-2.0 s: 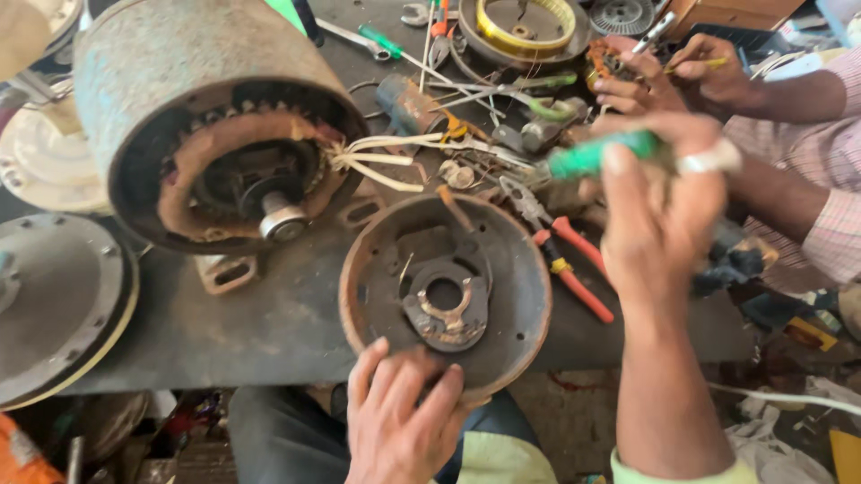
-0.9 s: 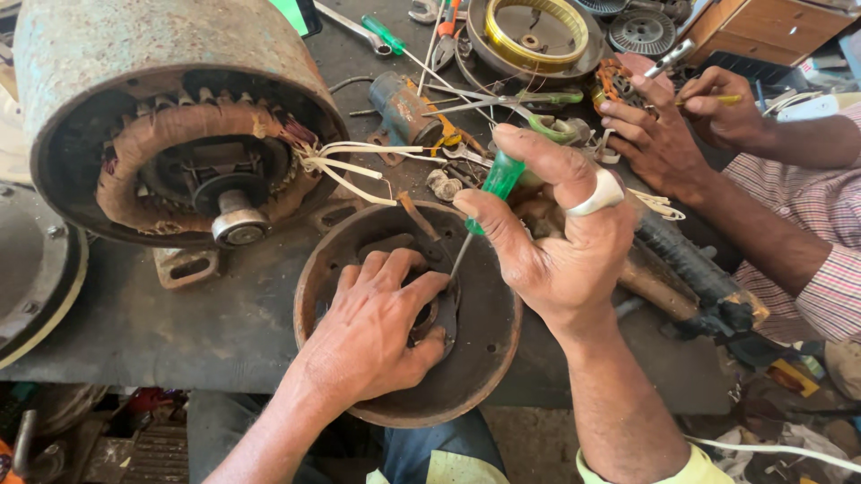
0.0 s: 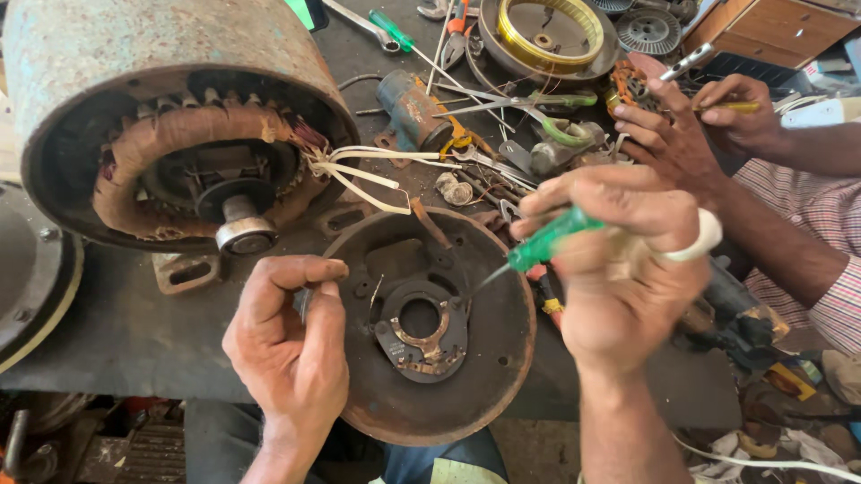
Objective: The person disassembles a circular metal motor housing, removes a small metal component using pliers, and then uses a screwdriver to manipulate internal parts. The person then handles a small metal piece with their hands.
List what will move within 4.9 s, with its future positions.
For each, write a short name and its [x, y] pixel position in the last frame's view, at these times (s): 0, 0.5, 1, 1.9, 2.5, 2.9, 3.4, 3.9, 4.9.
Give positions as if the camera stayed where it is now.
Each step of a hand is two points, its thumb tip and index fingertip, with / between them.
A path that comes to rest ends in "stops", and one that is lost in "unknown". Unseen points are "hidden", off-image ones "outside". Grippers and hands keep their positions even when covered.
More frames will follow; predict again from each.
green-handled screwdriver: [541, 246] [540, 229] [539, 212] [519, 203] [510, 251] [512, 246] [540, 271] [557, 263] [490, 233]
left hand: [323, 285]/[328, 273] [319, 283]/[323, 269] [308, 282]/[307, 276] [187, 399]/[179, 391] [396, 332]/[388, 287] [472, 311]/[481, 273] [476, 337]/[479, 291] [458, 336]/[488, 297] [470, 323]/[455, 293]
right hand: [564, 224]/[588, 204] [556, 200]/[538, 234] [559, 209]/[527, 167] [523, 208]/[516, 154] [529, 243]/[515, 200] [553, 239]/[513, 202] [568, 281]/[530, 238] [597, 266]/[553, 244] [494, 278]/[466, 220]

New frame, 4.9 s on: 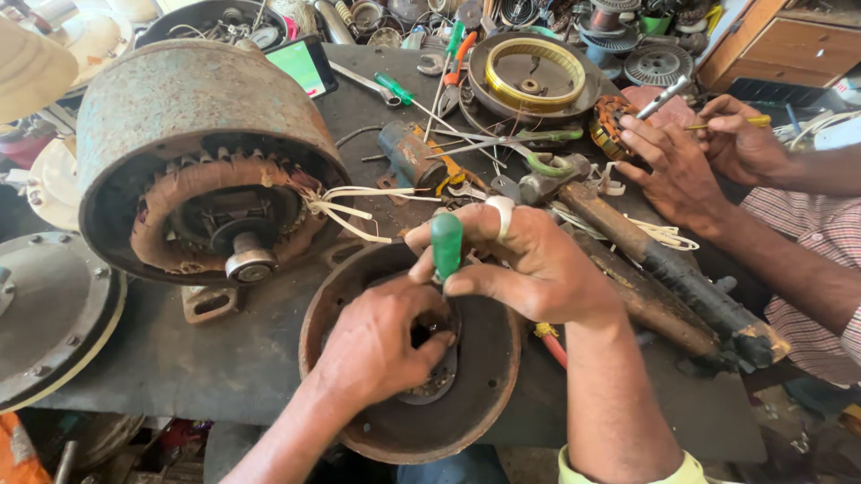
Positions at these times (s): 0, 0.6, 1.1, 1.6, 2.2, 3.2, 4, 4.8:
green-handled screwdriver: [445, 250] [479, 229] [457, 225] [500, 187] [511, 142] [787, 116] [476, 149] [327, 286]
small dark screw: hidden hidden hidden hidden hidden [447, 266] hidden [217, 323]
left hand: [451, 340]/[438, 312] [453, 339]/[450, 319] [441, 344]/[438, 314] [439, 341]/[433, 316] [454, 322]/[434, 315] [418, 293]/[420, 265] [221, 326]/[208, 308] [364, 358]/[362, 340]
right hand: [449, 290]/[426, 240] [463, 268]/[446, 193] [595, 164]/[576, 128] [624, 157]/[602, 131] [485, 162]/[528, 49] [749, 87]/[726, 65] [443, 190]/[428, 83] [329, 319]/[298, 277]

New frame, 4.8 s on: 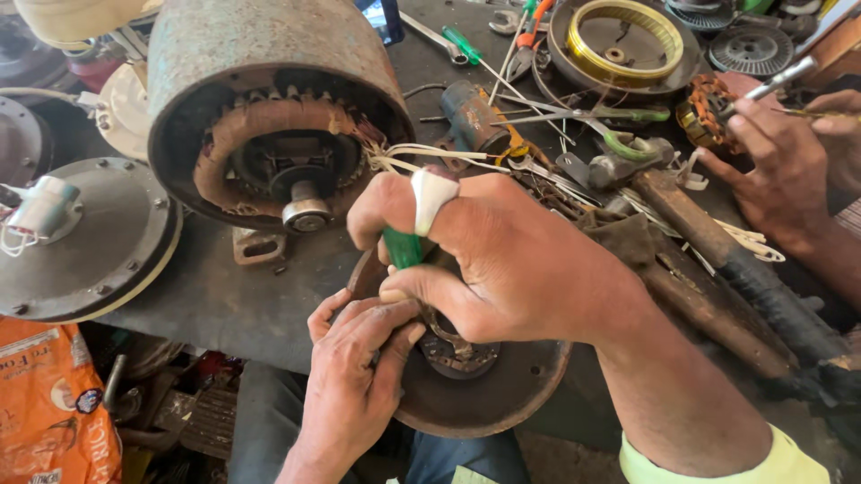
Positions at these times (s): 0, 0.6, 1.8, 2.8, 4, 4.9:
green-handled screwdriver: [404, 251] [411, 250] [377, 263] [520, 183] [409, 237] [410, 267]
left hand: [415, 329]/[415, 310] [410, 323]/[412, 307] [404, 294]/[412, 262] [416, 340]/[421, 320] [415, 341]/[414, 313] [412, 337]/[412, 309]
right hand: [399, 286]/[376, 238] [399, 287]/[395, 244] [382, 247]/[338, 223] [479, 231]/[472, 141] [392, 272]/[382, 214] [383, 299]/[321, 259]

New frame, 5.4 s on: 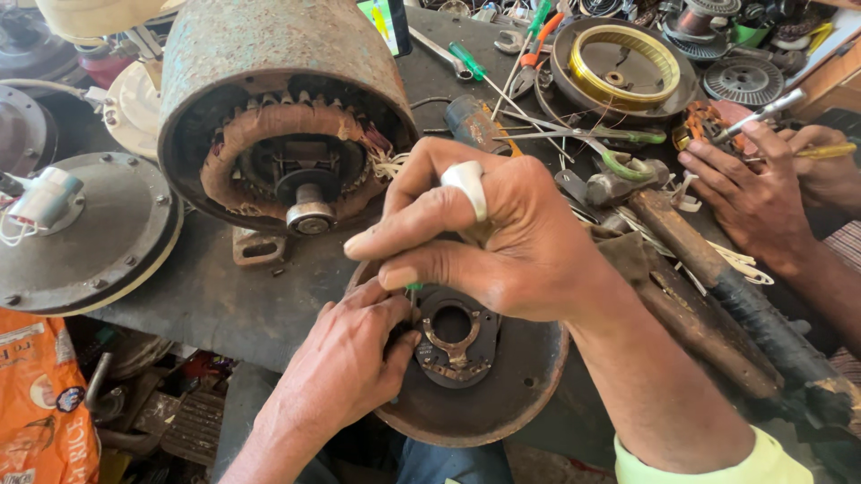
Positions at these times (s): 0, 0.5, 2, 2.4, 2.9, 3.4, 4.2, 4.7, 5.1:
green-handled screwdriver: [414, 285] [404, 258] [617, 99] [739, 234] [678, 288] stops
left hand: [413, 340]/[407, 319] [414, 343]/[410, 306] [412, 335]/[413, 319] [414, 333]/[410, 318] [412, 340]/[407, 321] [404, 348]/[400, 340] [397, 344]/[395, 329] [408, 295]/[385, 309] [413, 280]/[388, 298]
right hand: [384, 275]/[347, 239] [390, 286]/[361, 255] [634, 110]/[672, 61] [571, 251]/[567, 238] [477, 355]/[464, 346] [477, 362]/[462, 352] [475, 363]/[456, 356] [472, 351]/[442, 341] [466, 347]/[442, 335]

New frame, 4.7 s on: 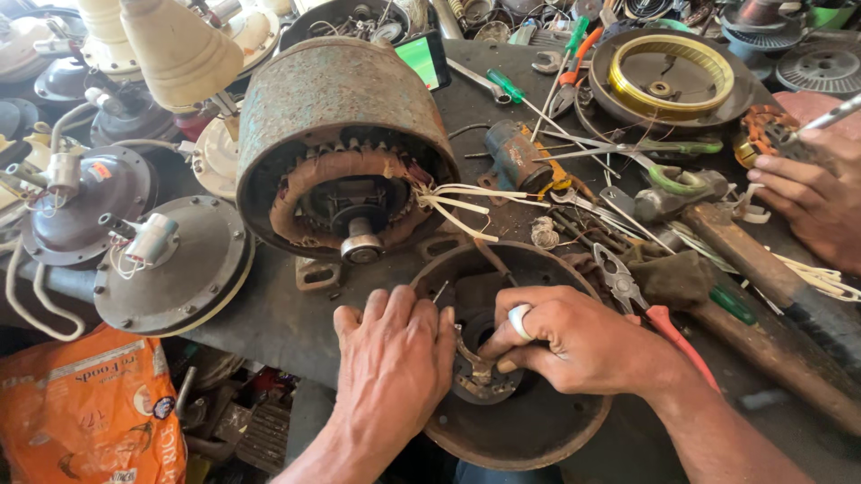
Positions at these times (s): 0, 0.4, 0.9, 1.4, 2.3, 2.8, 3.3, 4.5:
black switch plate with copper contact and wire: [482, 360] [482, 355] [482, 352] [484, 351] [565, 292] [605, 228] [613, 207] [601, 235]
left hand: [450, 316]/[430, 330] [454, 303]/[432, 320] [442, 345]/[434, 314] [442, 310]/[419, 322] [322, 298]/[312, 288] [607, 276]/[598, 224] [603, 245]/[599, 217] [579, 257]/[589, 237]
right hand: [516, 370]/[486, 360] [509, 366]/[485, 355] [509, 362]/[487, 351] [511, 363]/[488, 354] [612, 310]/[586, 293] [648, 251]/[641, 225] [657, 213]/[658, 188] [626, 239]/[620, 226]

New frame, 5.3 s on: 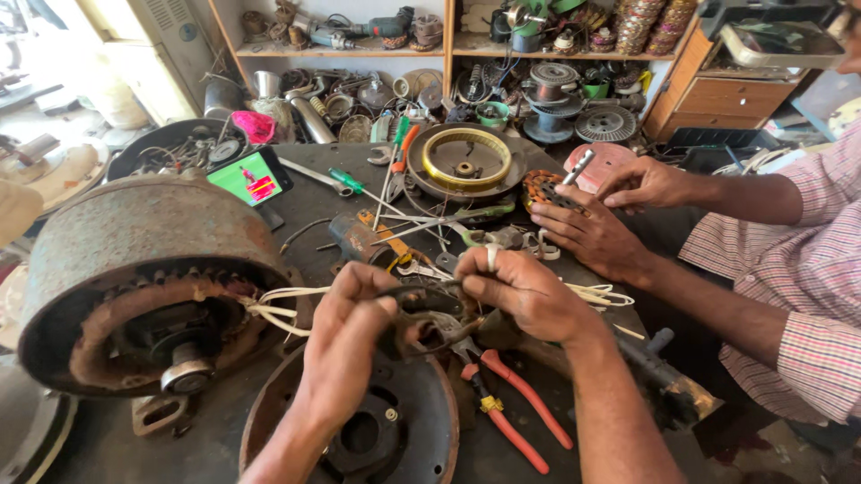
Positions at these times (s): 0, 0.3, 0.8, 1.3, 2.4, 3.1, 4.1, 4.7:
black switch plate with copper contact and wire: [433, 317] [449, 294] [419, 319] [447, 318] [454, 316] [467, 290] [441, 281] [451, 282]
left hand: [388, 300]/[398, 291] [429, 264]/[433, 281] [408, 260]/[429, 279] [413, 270]/[436, 287] [418, 267]/[427, 290] [457, 304]/[447, 252] [431, 291]/[439, 253] [439, 301]/[427, 252]
right hand: [463, 283]/[458, 286] [481, 272]/[474, 278] [496, 251]/[471, 247] [469, 298]/[457, 293] [453, 297]/[444, 290] [478, 276]/[464, 267] [455, 275]/[455, 272] [468, 275]/[458, 268]

